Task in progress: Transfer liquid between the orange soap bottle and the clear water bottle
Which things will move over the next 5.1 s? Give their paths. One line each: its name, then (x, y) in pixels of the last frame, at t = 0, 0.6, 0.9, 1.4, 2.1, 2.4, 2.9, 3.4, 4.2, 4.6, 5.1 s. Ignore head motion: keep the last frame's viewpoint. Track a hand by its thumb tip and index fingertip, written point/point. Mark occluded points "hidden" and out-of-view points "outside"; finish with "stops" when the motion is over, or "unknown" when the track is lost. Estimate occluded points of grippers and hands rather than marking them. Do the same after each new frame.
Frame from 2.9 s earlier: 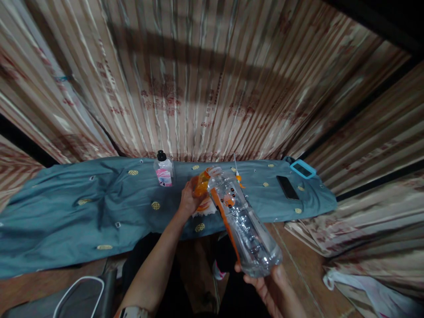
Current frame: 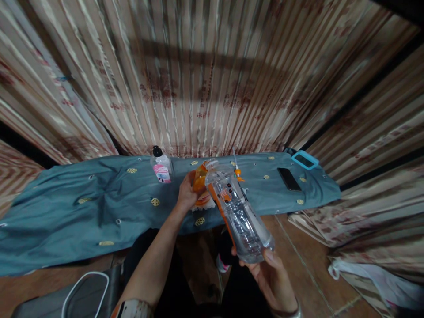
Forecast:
right hand: (262, 247)/(246, 238) (264, 248)/(258, 227) (264, 249)/(261, 223) (268, 258)/(262, 233) (261, 262)/(256, 234) (260, 261)/(255, 235) (261, 259)/(255, 237) (263, 261)/(257, 239) (262, 261)/(254, 239) (262, 259)/(255, 236) (263, 260)/(254, 235)

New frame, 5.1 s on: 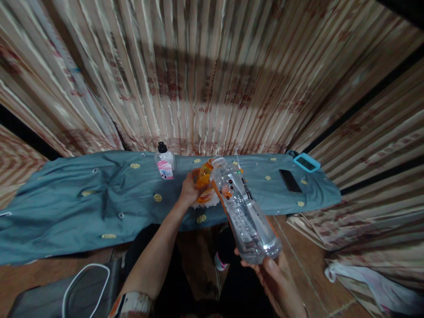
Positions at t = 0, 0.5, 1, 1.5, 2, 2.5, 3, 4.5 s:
right hand: (267, 257)/(257, 233) (265, 258)/(257, 235) (264, 257)/(259, 232) (266, 256)/(259, 231) (265, 255)/(259, 228) (266, 255)/(261, 226) (267, 253)/(261, 226) (266, 253)/(263, 221)

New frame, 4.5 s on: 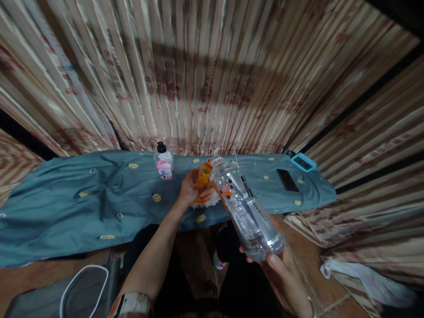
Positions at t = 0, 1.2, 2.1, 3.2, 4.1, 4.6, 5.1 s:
right hand: (266, 252)/(263, 220) (264, 251)/(260, 225) (270, 259)/(260, 228) (268, 246)/(263, 220) (259, 250)/(261, 221) (257, 251)/(262, 222) (259, 247)/(262, 220)

